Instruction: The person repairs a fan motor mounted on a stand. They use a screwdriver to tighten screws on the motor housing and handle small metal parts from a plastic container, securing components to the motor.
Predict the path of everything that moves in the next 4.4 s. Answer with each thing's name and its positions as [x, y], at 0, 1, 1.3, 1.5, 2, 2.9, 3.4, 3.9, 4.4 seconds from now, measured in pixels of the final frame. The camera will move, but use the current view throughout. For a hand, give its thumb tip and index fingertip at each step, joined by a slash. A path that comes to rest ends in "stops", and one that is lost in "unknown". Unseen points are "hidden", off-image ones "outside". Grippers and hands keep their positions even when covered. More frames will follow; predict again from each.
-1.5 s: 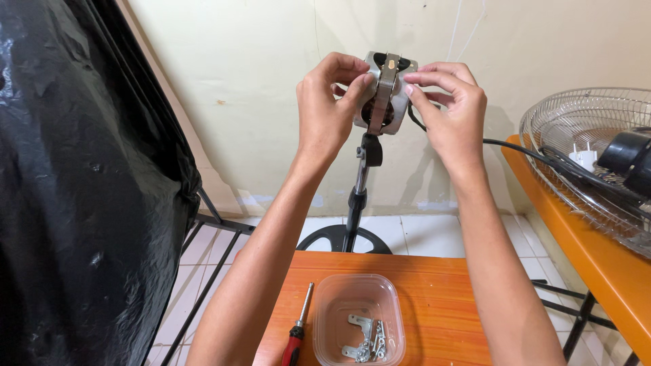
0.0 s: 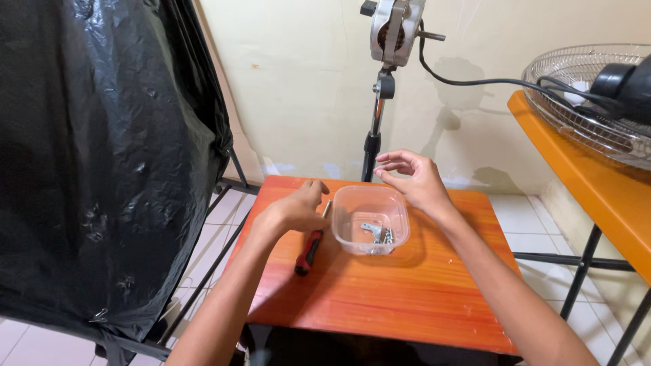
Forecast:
red and black screwdriver: [314, 238] [332, 185] [329, 188] [329, 189] [330, 185] [329, 152] [375, 73] [389, 82] [395, 94]
clear plastic container of metal parts: [370, 220] [369, 209] [366, 210] [367, 210] [367, 208] [368, 233] stops
left hand: [325, 223]/[324, 190] [345, 181]/[344, 179] [344, 182]/[338, 182] [343, 183]/[339, 183] [344, 183]/[346, 176] [335, 124]/[352, 136] [368, 61]/[391, 59] [393, 71]/[406, 56] [380, 80]/[382, 68]
right hand: [379, 171]/[379, 161] [392, 172]/[395, 168] [388, 173]/[392, 171] [387, 174]/[392, 170] [389, 173]/[392, 169] [385, 112]/[381, 105] [408, 72]/[395, 74] [398, 81]/[386, 95] [391, 85]/[379, 101]

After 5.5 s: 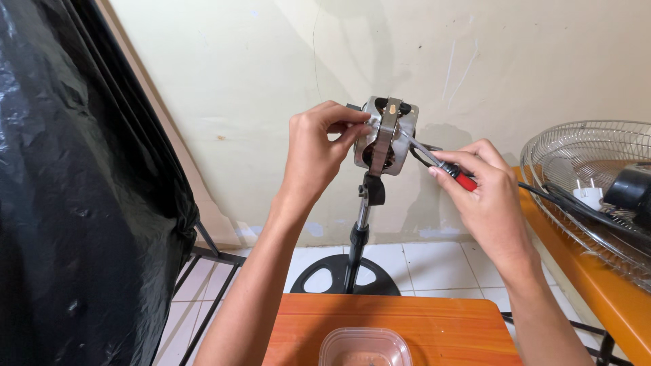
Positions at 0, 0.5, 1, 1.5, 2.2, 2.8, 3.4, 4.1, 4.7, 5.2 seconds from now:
red and black screwdriver: [448, 168] [447, 161] [451, 154] [453, 154] [454, 158] [458, 149] stops
right hand: [432, 172]/[433, 150] [433, 167]/[432, 148] [437, 159]/[436, 141] [447, 166]/[430, 138] [455, 174]/[442, 143] [466, 167]/[468, 137] [472, 171]/[488, 145] [482, 169]/[510, 148] [481, 158]/[482, 161] [473, 173]/[490, 150]

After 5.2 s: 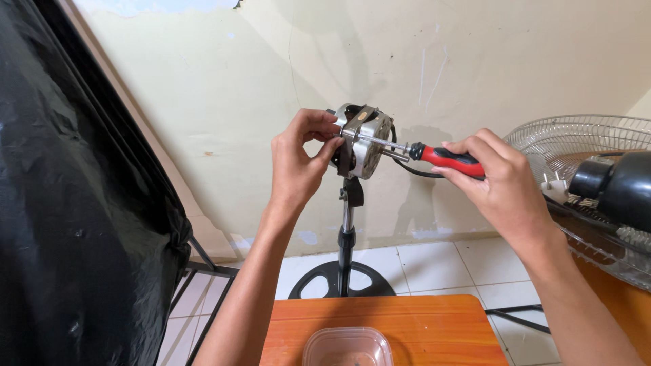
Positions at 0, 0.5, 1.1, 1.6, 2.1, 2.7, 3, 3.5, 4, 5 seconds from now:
left hand: [339, 137]/[331, 117] [341, 136]/[333, 121] [338, 136]/[331, 124] [337, 134]/[330, 125] [340, 138]/[331, 126] [338, 137]/[330, 130] [338, 138]/[328, 130] [338, 138]/[328, 133] [340, 140]/[328, 133] [339, 142]/[326, 140]
right hand: [439, 172]/[452, 149] [433, 172]/[455, 154] [428, 174]/[450, 153] [430, 168]/[435, 176] [433, 168]/[450, 154] [427, 161]/[426, 179] [424, 180]/[442, 158] [425, 172]/[432, 155] [427, 181]/[436, 161] [419, 180]/[433, 156]

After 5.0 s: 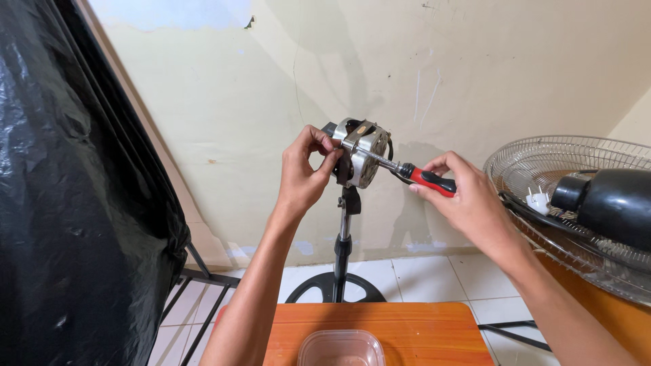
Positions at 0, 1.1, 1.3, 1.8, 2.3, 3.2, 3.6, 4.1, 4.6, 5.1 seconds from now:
red and black screwdriver: [410, 172] [402, 167] [396, 171] [395, 175] [400, 172] [385, 174] [393, 172] [391, 175] [383, 172] [383, 174]
left hand: [339, 151]/[327, 148] [337, 148]/[330, 129] [335, 148]/[332, 131] [327, 149]/[334, 133] [340, 138]/[337, 131] [359, 166]/[330, 131] [359, 164]/[330, 134] [359, 162]/[330, 137] [358, 163]/[329, 130] [359, 161]/[328, 129]
right hand: [412, 188]/[426, 167] [410, 186]/[424, 172] [401, 185]/[415, 172] [397, 182]/[404, 190] [398, 186]/[421, 172] [388, 184]/[398, 174] [389, 178]/[392, 189] [391, 186]/[408, 171] [389, 185]/[395, 176] [394, 191]/[394, 176]

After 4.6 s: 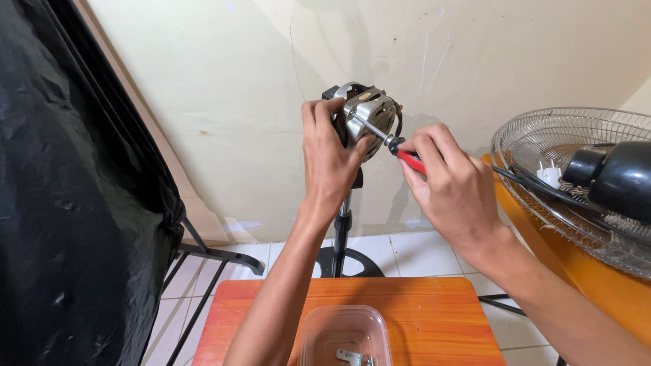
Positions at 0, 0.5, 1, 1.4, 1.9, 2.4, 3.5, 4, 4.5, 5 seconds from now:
red and black screwdriver: [399, 147] [397, 150] [393, 154] [398, 150] [407, 149] [404, 149] [405, 150] [407, 150] [407, 160] [420, 159]
left hand: [369, 138]/[338, 101] [370, 136]/[337, 101] [366, 136]/[335, 101] [367, 138]/[337, 101] [369, 141]/[340, 104] [369, 139]/[341, 106] [369, 140]/[340, 107] [368, 143]/[340, 107] [372, 148]/[336, 102] [356, 145]/[338, 102]
right hand: [404, 162]/[411, 151] [408, 168]/[410, 152] [401, 164]/[411, 160] [398, 161]/[408, 149] [409, 152]/[411, 159] [400, 161]/[414, 146] [399, 167]/[418, 150] [401, 158]/[417, 164] [398, 167]/[414, 185] [422, 166]/[427, 187]

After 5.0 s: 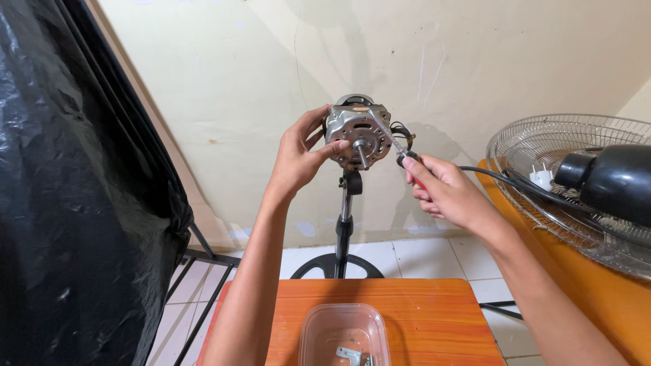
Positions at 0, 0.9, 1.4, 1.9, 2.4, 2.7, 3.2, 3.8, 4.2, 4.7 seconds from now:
red and black screwdriver: [407, 159] [339, 196] [320, 221] [318, 268] [314, 288] [309, 283] [305, 280] [302, 279] [305, 281] [308, 286]
clear plastic container of metal parts: [344, 342] [344, 342] [344, 342] [346, 328] [356, 325] [347, 324] [344, 311] [343, 311] [346, 309] [349, 309]
left hand: [347, 147]/[331, 107] [349, 203]/[354, 187] [330, 226]/[335, 224] [325, 272]/[320, 269] [332, 294]/[323, 287] [322, 288]/[313, 284] [318, 282]/[311, 278] [314, 281]/[307, 276] [316, 283]/[309, 278] [320, 287]/[312, 278]
right hand: [409, 164]/[414, 185] [353, 223]/[345, 200] [353, 285]/[348, 256] [364, 296]/[351, 286] [381, 277]/[366, 270] [380, 282]/[371, 266] [374, 290]/[364, 280] [368, 298]/[349, 277] [369, 297]/[369, 274] [361, 302]/[366, 291]

